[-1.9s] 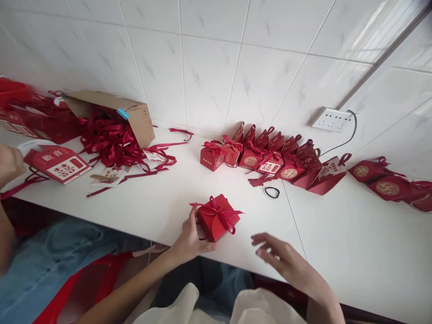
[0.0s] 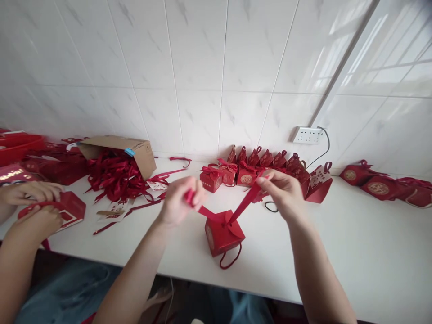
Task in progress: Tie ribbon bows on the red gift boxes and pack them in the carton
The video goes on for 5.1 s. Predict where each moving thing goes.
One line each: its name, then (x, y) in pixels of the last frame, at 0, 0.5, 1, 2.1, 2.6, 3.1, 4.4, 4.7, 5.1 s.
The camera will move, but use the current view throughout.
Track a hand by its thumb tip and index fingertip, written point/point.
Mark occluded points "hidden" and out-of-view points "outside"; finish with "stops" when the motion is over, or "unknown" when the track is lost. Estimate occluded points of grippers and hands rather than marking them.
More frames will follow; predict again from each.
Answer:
red gift box with ribbon: (224, 233) (225, 235) (226, 242) (226, 238) stops
left hand: (188, 177)/(186, 199) (223, 231)/(226, 228) (221, 231)/(223, 235) (219, 229)/(221, 232) (218, 228)/(220, 230) (216, 229)/(218, 231) (199, 213)/(201, 204) (187, 201)/(184, 204) (177, 206)/(176, 212)
right hand: (262, 178)/(266, 188) (231, 227)/(230, 230) (228, 231)/(225, 233) (232, 233)/(231, 234) (229, 233)/(228, 234) (243, 234)/(247, 240) (267, 198)/(261, 197) (261, 186)/(257, 195) (280, 200)/(281, 218)

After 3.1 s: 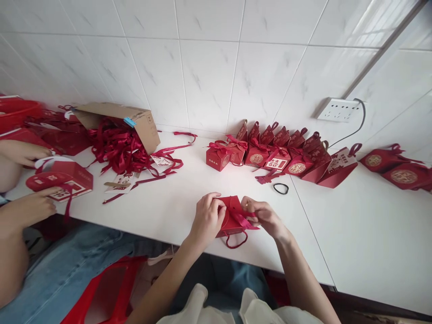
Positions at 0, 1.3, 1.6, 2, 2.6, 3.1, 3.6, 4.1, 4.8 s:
left hand: (222, 206)/(224, 209) (206, 191)/(208, 181) (192, 178)/(189, 181) (181, 182)/(181, 188) (189, 196)/(184, 193) (201, 207)/(194, 200) (185, 197)/(174, 186) (189, 199)/(175, 185) (193, 196)/(177, 177)
right hand: (252, 215)/(255, 220) (287, 179)/(278, 178) (282, 165)/(273, 175) (299, 182)/(297, 201) (305, 196)/(307, 216) (309, 205)/(304, 202) (297, 195)/(291, 204) (304, 191)/(298, 189) (311, 183)/(301, 181)

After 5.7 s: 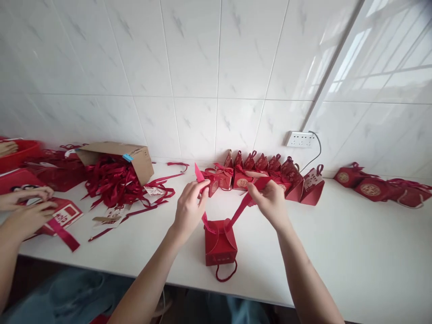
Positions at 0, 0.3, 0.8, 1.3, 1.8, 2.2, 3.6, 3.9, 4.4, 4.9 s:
left hand: (206, 190)/(211, 182) (212, 189)/(218, 179) (223, 194)/(223, 185) (225, 185)/(224, 192) (223, 190)/(224, 192) (223, 203)/(228, 206) (176, 228)/(173, 230) (171, 236)/(169, 240) (207, 229)/(203, 240) (208, 237)/(195, 243)
right hand: (248, 184)/(245, 185) (227, 177)/(221, 172) (221, 176)/(220, 157) (234, 170)/(231, 184) (228, 210)/(227, 206) (223, 212)/(226, 212) (269, 207)/(275, 202) (273, 215)/(278, 211) (235, 222)/(236, 231) (235, 229)/(242, 236)

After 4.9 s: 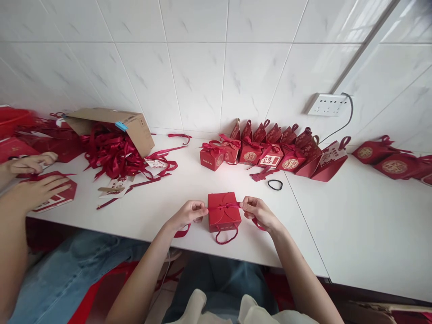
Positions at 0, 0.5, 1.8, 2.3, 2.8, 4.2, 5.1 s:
left hand: (211, 210)/(198, 215) (208, 207)/(204, 216) (221, 201)/(229, 211) (230, 194)/(231, 193) (224, 193)/(223, 194) (223, 204)/(226, 212) (210, 213)/(211, 217)
right hand: (239, 204)/(247, 209) (236, 206)/(237, 211) (227, 202)/(226, 196) (224, 203)/(230, 196) (225, 203)/(231, 196) (229, 211)/(228, 210) (242, 210)/(242, 213)

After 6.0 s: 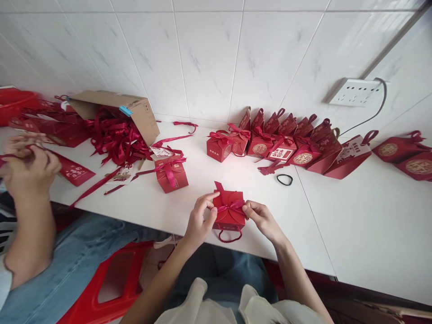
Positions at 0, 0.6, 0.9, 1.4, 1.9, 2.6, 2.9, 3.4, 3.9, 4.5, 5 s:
left hand: (214, 208)/(214, 214) (215, 209)/(214, 214) (218, 209)/(220, 206) (219, 211)/(234, 207) (219, 210)/(235, 206) (221, 212)/(236, 204) (220, 211)/(234, 203) (214, 207)/(209, 216) (216, 205)/(210, 214) (214, 204)/(207, 214) (207, 197)/(208, 191)
right hand: (244, 204)/(251, 218) (252, 188)/(255, 200) (220, 186)/(227, 194) (219, 182)/(225, 187) (249, 198)/(251, 206) (245, 175)/(247, 187) (239, 206)/(255, 220) (240, 205)/(250, 220) (240, 205)/(248, 221) (242, 204)/(253, 217) (240, 229)/(245, 216)

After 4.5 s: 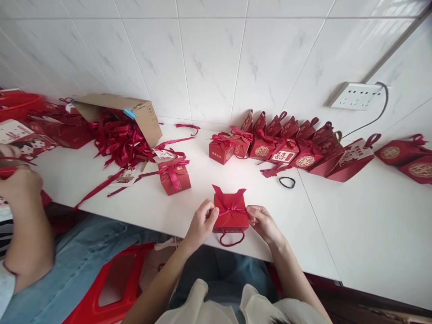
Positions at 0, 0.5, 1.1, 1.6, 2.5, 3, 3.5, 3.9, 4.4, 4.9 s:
red gift box with ribbon: (230, 212) (230, 212) (238, 204) (236, 208) stops
left hand: (217, 207)/(211, 217) (210, 199)/(211, 193) (209, 199)/(209, 201) (239, 243)/(240, 251) (234, 200)/(237, 202) (239, 201)/(237, 203) (239, 201)/(237, 203) (237, 200)/(236, 204) (239, 200)/(237, 203) (228, 195)/(224, 201)
right hand: (246, 207)/(257, 220) (244, 232)/(249, 219) (264, 203)/(261, 201) (263, 210)/(266, 202) (243, 228)/(240, 244) (243, 233)/(242, 252) (265, 203)/(264, 222) (263, 208)/(267, 223) (271, 205)/(273, 215) (238, 185)/(250, 198)

